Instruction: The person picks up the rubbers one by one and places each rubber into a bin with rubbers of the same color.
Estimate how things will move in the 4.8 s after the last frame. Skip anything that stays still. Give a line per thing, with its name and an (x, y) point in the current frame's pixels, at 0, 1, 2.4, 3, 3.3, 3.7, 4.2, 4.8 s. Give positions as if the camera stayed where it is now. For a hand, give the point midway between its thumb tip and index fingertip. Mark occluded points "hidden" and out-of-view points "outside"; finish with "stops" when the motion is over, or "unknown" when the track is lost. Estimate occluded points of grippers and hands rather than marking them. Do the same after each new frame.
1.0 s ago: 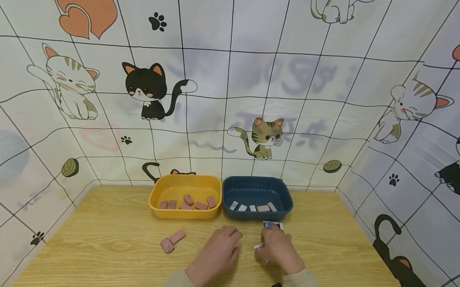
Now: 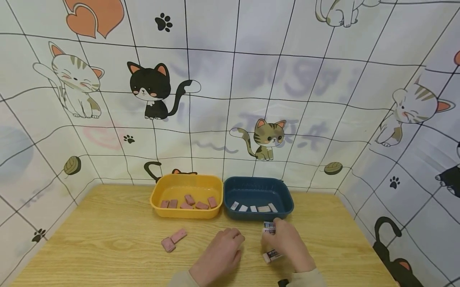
white eraser with blue printed sleeve: (272, 232) (279, 208) stops
left hand: (246, 248) (247, 248) (259, 243) (261, 244) (261, 245) (257, 245) (245, 241) (229, 235)
right hand: (273, 230) (283, 210) (281, 204) (281, 203) (281, 204) (276, 201) (264, 208) (251, 220)

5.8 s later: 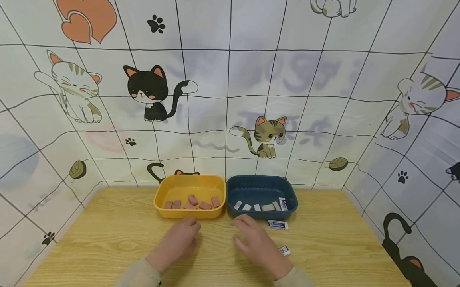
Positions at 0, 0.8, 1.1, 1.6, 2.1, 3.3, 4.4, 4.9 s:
left hand: (199, 235) (190, 236) (190, 235) (191, 233) (187, 223) (184, 199) (180, 196) (181, 195)
right hand: (235, 230) (224, 237) (223, 238) (221, 239) (220, 239) (215, 236) (216, 239) (218, 239)

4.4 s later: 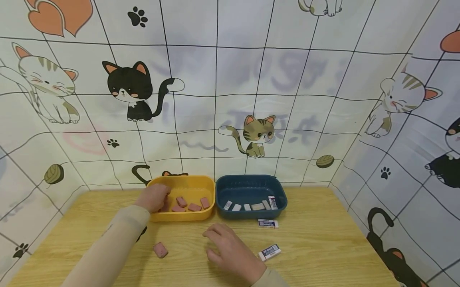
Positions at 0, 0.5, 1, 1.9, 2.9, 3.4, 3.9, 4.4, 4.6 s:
white eraser with blue printed sleeve: (270, 253) (270, 253) (270, 253) (270, 253) (270, 253) (270, 253) (270, 253) (260, 257) (260, 257)
left hand: (168, 199) (169, 197) (169, 197) (178, 197) (197, 212) (205, 219) (214, 227) (224, 234) (227, 235)
right hand: (207, 242) (208, 242) (215, 240) (234, 235) (258, 235) (263, 239) (265, 248) (265, 251) (266, 253)

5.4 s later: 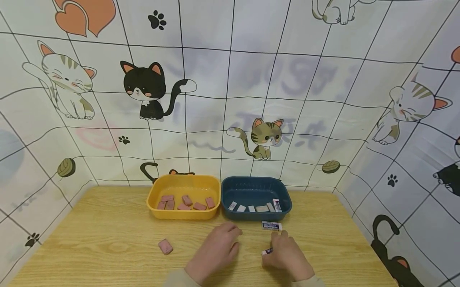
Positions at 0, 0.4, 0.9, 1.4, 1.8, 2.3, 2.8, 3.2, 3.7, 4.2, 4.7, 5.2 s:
white eraser with blue printed sleeve: (269, 251) (267, 240) (260, 220) (252, 204) (245, 197) (238, 196) (234, 197) stops
left hand: (243, 239) (242, 238) (238, 234) (237, 234) (237, 235) (234, 234) (232, 233) (230, 233) (226, 233) (219, 231) (214, 230) (209, 230)
right hand: (272, 251) (270, 241) (263, 219) (254, 204) (248, 199) (241, 196) (237, 197) (236, 198) (238, 194) (239, 198) (240, 202) (239, 208)

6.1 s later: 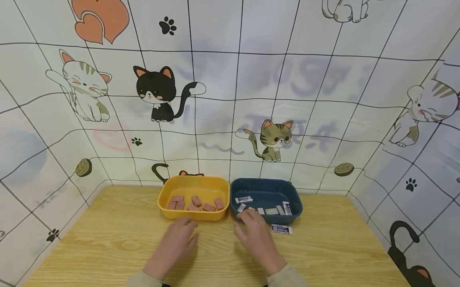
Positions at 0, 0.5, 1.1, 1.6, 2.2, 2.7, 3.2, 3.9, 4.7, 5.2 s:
left hand: (199, 233) (190, 237) (182, 246) (180, 248) (181, 242) (184, 232) (189, 218) (192, 204) (194, 202) (194, 200)
right hand: (238, 222) (229, 229) (223, 235) (220, 238) (220, 239) (220, 235) (219, 231) stops

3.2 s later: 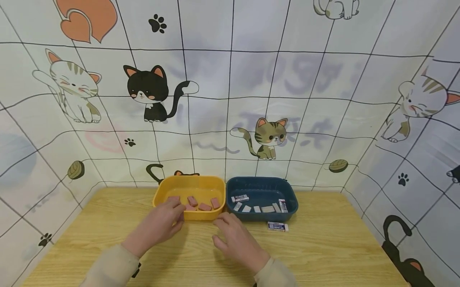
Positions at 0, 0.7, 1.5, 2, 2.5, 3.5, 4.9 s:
left hand: (184, 218) (187, 205) (189, 202) (190, 200) (195, 196) (197, 195) (213, 217)
right hand: (215, 230) (216, 227) (217, 226) (216, 230) (220, 228) (243, 223) (269, 225)

